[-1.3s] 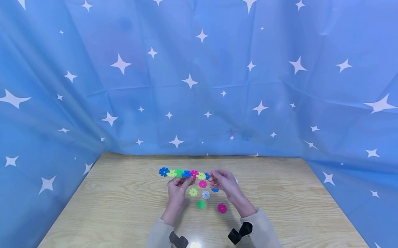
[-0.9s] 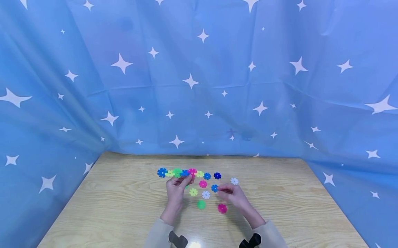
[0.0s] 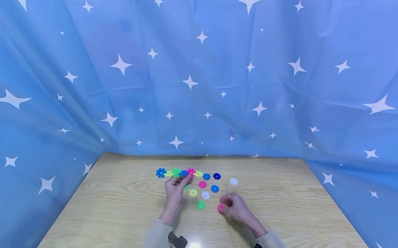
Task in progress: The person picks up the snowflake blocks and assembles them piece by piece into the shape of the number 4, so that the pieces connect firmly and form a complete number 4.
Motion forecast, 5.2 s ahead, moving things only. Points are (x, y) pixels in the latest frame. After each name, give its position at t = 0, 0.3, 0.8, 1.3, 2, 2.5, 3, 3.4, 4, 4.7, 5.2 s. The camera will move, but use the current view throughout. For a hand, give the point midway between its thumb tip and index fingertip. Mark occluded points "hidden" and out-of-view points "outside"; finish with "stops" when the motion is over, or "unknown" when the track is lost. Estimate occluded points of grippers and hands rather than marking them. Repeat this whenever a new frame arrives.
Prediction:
pink snowflake block: (221, 208) (221, 208) (222, 208) (219, 193) (212, 186) (210, 186) (210, 178) (207, 176) stops
right hand: (225, 207) (224, 207) (227, 211) (219, 188) (211, 181) (210, 181) (215, 176) (214, 174) (213, 174) stops

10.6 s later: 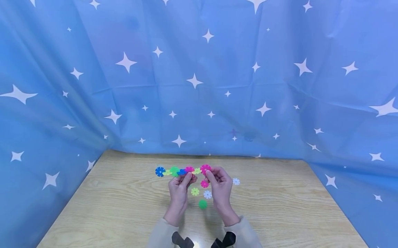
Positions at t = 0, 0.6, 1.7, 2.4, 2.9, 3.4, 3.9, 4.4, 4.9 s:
multicolored snowflake block chain: (182, 172) (181, 175) (181, 171) (180, 171) (182, 167) (183, 165) (182, 162) (187, 162) (195, 155)
pink snowflake block: (205, 169) (204, 171) (206, 171) (204, 172) (205, 169) (205, 169) (200, 175) (197, 181) (197, 177)
right hand: (212, 171) (210, 173) (210, 174) (208, 175) (209, 172) (209, 173) (204, 179) stops

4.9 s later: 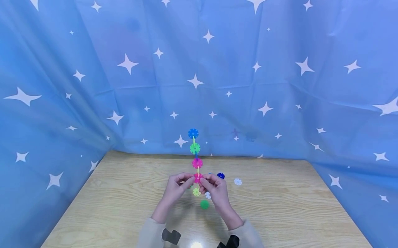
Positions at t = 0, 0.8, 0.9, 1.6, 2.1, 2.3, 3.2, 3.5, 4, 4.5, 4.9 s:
multicolored snowflake block chain: (197, 156) (197, 155) (197, 155) (199, 158) (199, 159) (199, 160) (202, 161) (203, 161) (203, 161) (202, 158) (202, 157)
pink snowflake block: (198, 178) (192, 176) (189, 176) (186, 175) (185, 176) (185, 176) (188, 177) (188, 177) (187, 177) (188, 175) (189, 174)
white snowflake block: (238, 181) hidden hidden (238, 181) (236, 182) (233, 181) (201, 177) (197, 176) (195, 177) (197, 173) (198, 172)
left hand: (200, 178) (195, 178) (193, 177) (190, 175) (190, 176) (190, 176) (193, 177) stops
right hand: (204, 180) (223, 176) (232, 176) (244, 182) (244, 182) (240, 181) (208, 175) (204, 173) (202, 174) (202, 171) (203, 171)

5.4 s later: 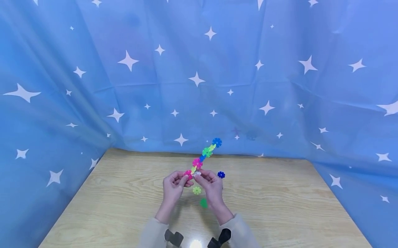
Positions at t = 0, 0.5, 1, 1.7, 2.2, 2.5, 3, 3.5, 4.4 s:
blue snowflake block: (219, 187) (219, 187) (219, 187) (220, 188) (215, 179) (210, 176) (206, 175) (205, 175) (203, 173)
right hand: (201, 174) (217, 170) (224, 185) (226, 188) (222, 179) (217, 175) (214, 175) (212, 175) (215, 187)

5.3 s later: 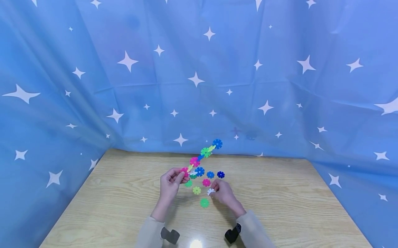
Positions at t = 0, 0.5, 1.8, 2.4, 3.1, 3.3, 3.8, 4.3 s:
white snowflake block: (211, 192) (211, 177) (207, 173) (204, 172) (204, 173) (203, 173) (204, 169) (202, 170)
left hand: (190, 172) (190, 172) (192, 173) (199, 173) (204, 175) stops
right hand: (216, 192) (219, 175) (214, 169) (212, 170) (211, 170) (211, 171) (211, 166) (208, 167)

